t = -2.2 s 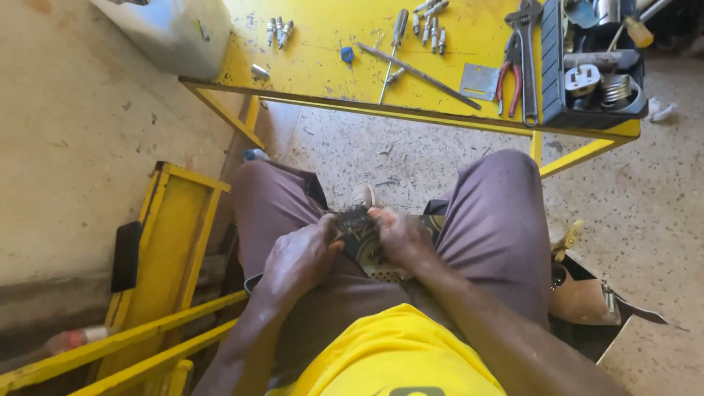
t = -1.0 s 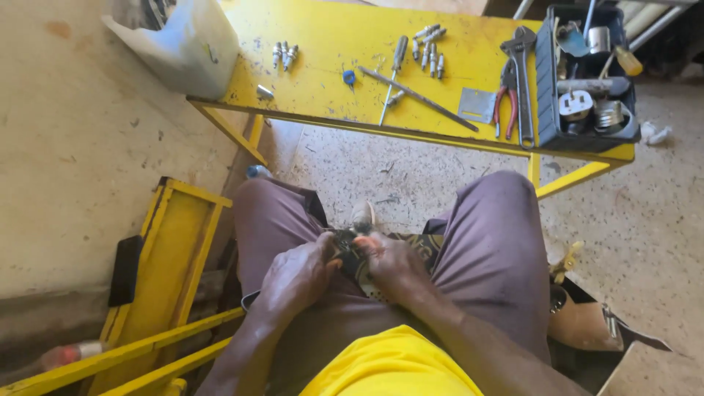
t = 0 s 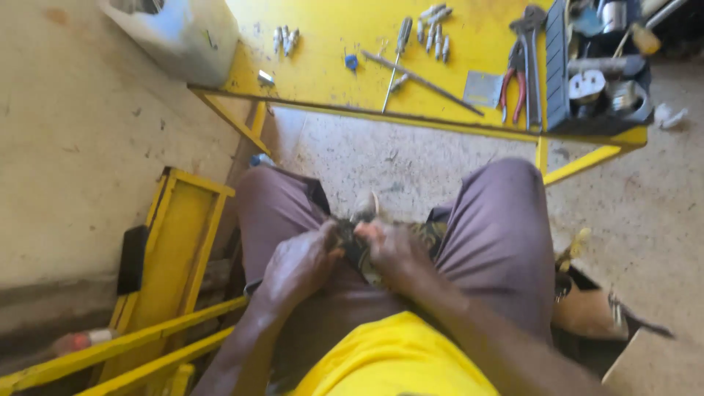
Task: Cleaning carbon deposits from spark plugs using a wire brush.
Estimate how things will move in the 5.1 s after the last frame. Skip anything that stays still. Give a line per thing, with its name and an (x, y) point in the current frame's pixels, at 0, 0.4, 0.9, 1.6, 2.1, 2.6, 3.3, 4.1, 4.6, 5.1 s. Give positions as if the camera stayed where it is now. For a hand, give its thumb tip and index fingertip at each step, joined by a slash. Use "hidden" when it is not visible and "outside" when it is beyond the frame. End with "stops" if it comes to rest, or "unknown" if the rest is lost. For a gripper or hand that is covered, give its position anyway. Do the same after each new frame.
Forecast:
spark plug: (378, 208) (389, 202) (399, 197) (388, 200) (372, 218) (366, 221) (362, 227) (386, 211) (399, 199) (421, 212)
right hand: (378, 223)/(391, 220) (383, 205)/(399, 225) (410, 190)/(378, 204) (393, 205)/(388, 209) (375, 224)/(375, 221) (366, 221)/(372, 219) (360, 228)/(365, 222) (401, 208)/(391, 205) (407, 198)/(399, 197) (421, 200)/(410, 207)

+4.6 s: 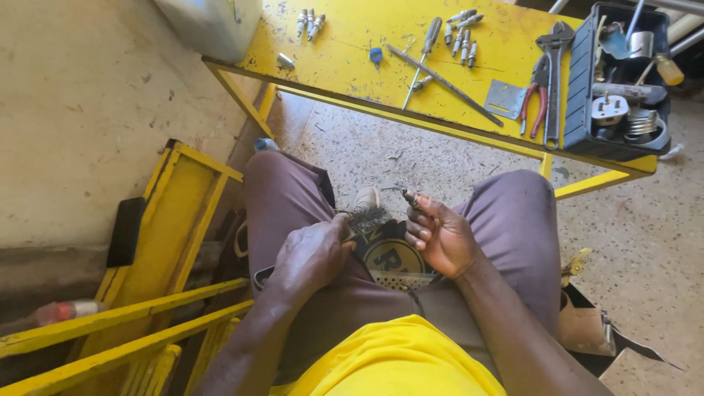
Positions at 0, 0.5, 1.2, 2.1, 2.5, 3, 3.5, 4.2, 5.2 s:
spark plug: (412, 200) (435, 216) (434, 217) (421, 192) (418, 192) (403, 202) (389, 207) (380, 210) (366, 219)
right hand: (421, 200)/(413, 198) (436, 203)/(424, 209) (435, 205)/(423, 211) (435, 189)/(422, 186) (431, 190)/(421, 186) (414, 199)/(410, 193) (383, 201)/(380, 205) (370, 202)/(372, 209) (379, 195)/(373, 203)

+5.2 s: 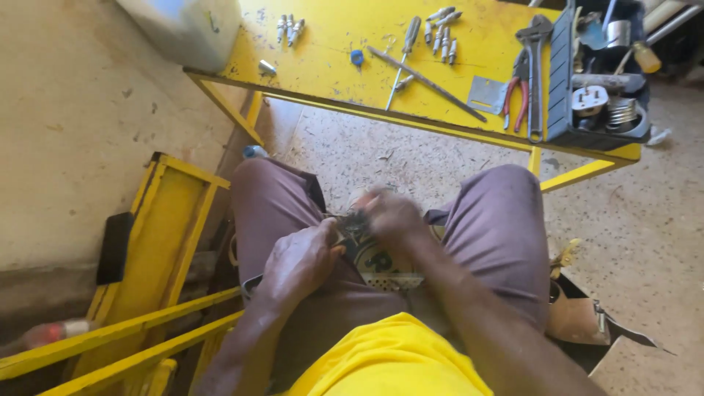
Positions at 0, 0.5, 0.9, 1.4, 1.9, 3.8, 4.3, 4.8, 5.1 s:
wire brush: (350, 224) (335, 235) (338, 236) (343, 232) (348, 227) hidden hidden (359, 228) (359, 223)
spark plug: (351, 223) (345, 228) (347, 225) (354, 218) (374, 204) (303, 34) stops
spark plug: (428, 32) (428, 32) (428, 32) (428, 32) (428, 32) (428, 32) (423, 32) (447, 23) (432, 147)
right hand: (364, 199)/(360, 207) (332, 223)/(339, 223) (334, 220)/(344, 219) (355, 205)/(351, 208) (370, 197)/(367, 207) (389, 68)/(394, 65) (420, 39)/(419, 41) (442, 32)/(438, 35) (444, 138)/(437, 147)

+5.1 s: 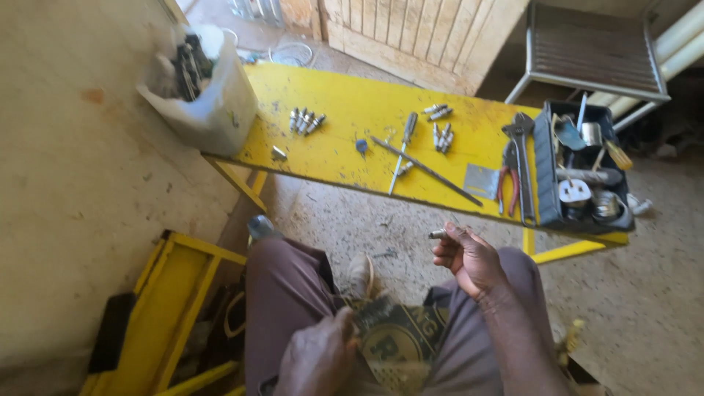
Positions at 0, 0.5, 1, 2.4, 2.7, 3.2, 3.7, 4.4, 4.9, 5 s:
wire brush: (371, 314) (370, 317) (369, 314) (377, 317) (377, 316) (377, 316) (384, 346) (382, 345) (374, 348) (373, 349)
spark plug: (439, 234) (432, 262) (411, 273) (368, 140) (372, 132) (381, 133) (386, 131) (386, 141) (390, 203) (392, 230)
blue bottle cap: (361, 146) (361, 146) (361, 146) (361, 146) (361, 146) (361, 146) (361, 146) (377, 147) (377, 210) (377, 236)
left hand: (357, 342)/(349, 330) (358, 342)/(347, 328) (357, 340)/(349, 329) (362, 345)/(354, 317) (362, 346)/(353, 320) (364, 348)/(354, 320) (364, 362)/(359, 348) (373, 365)/(364, 341) (352, 317)/(349, 314) (356, 315)/(346, 303)
right hand: (450, 226)/(444, 234) (442, 252)/(434, 257) (420, 263)/(421, 269) (361, 136)/(371, 137) (365, 137)/(367, 135) (376, 117)/(383, 129) (389, 140)/(384, 129) (375, 150)/(382, 138) (376, 217)/(384, 207) (378, 244)/(377, 230)

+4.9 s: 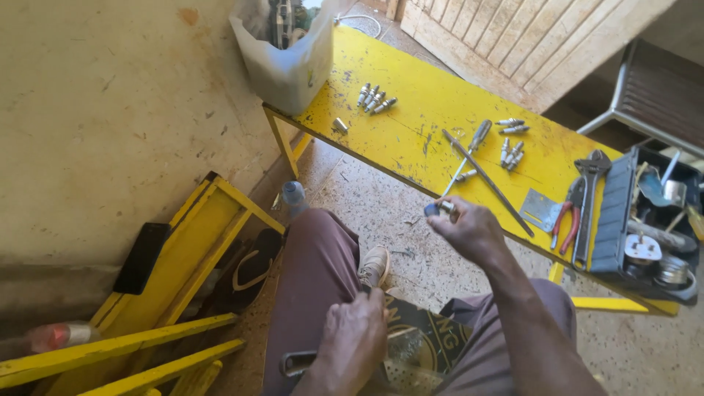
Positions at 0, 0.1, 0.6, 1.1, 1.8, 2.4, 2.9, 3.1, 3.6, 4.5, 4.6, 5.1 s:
spark plug: (447, 207) (445, 236) (434, 297) (438, 295) (415, 300) (409, 289) (410, 285) (410, 294) stops
blue bottle cap: (432, 210) (429, 238) (415, 299) (403, 297) (401, 297) (395, 293) stops
left hand: (385, 311)/(379, 306) (389, 309)/(379, 295) (407, 309)/(416, 281) (400, 307)/(403, 280) (399, 307)/(402, 283) (393, 300)/(399, 279) stops
right hand: (430, 218)/(437, 209) (429, 246)/(429, 231) (417, 312)/(414, 289) (444, 309)/(435, 291) (417, 303)/(421, 297) (409, 277)/(408, 279) (409, 291)/(406, 270) (416, 289)/(420, 297) (411, 287)/(412, 276) (419, 299)/(417, 298) (421, 296)/(420, 298) (418, 286)/(416, 285)

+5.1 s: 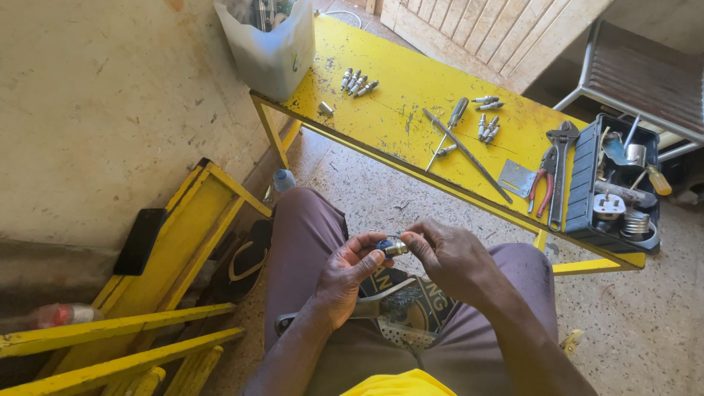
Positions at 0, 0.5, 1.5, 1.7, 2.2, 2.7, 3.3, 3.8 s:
spark plug: (399, 247) (398, 248) (399, 245) (404, 242) (405, 240) (400, 243) (465, 164) (470, 160)
blue bottle cap: (383, 246) (383, 247) (381, 246) (382, 247) (382, 249) (383, 248) (454, 167) (453, 161)
left hand: (381, 255)/(386, 239) (381, 255)/(385, 240) (376, 253)/(381, 237) (377, 253)/(382, 236) (377, 254)/(382, 231) (375, 251)/(375, 225) (391, 312)/(378, 269) (380, 308)/(376, 290)
right hand: (404, 237)/(403, 241) (400, 237)/(425, 261) (400, 262)/(393, 244) (409, 252)/(401, 242) (420, 246)/(401, 231) (388, 264)/(379, 237) (447, 173)/(459, 161) (450, 168)/(464, 157)

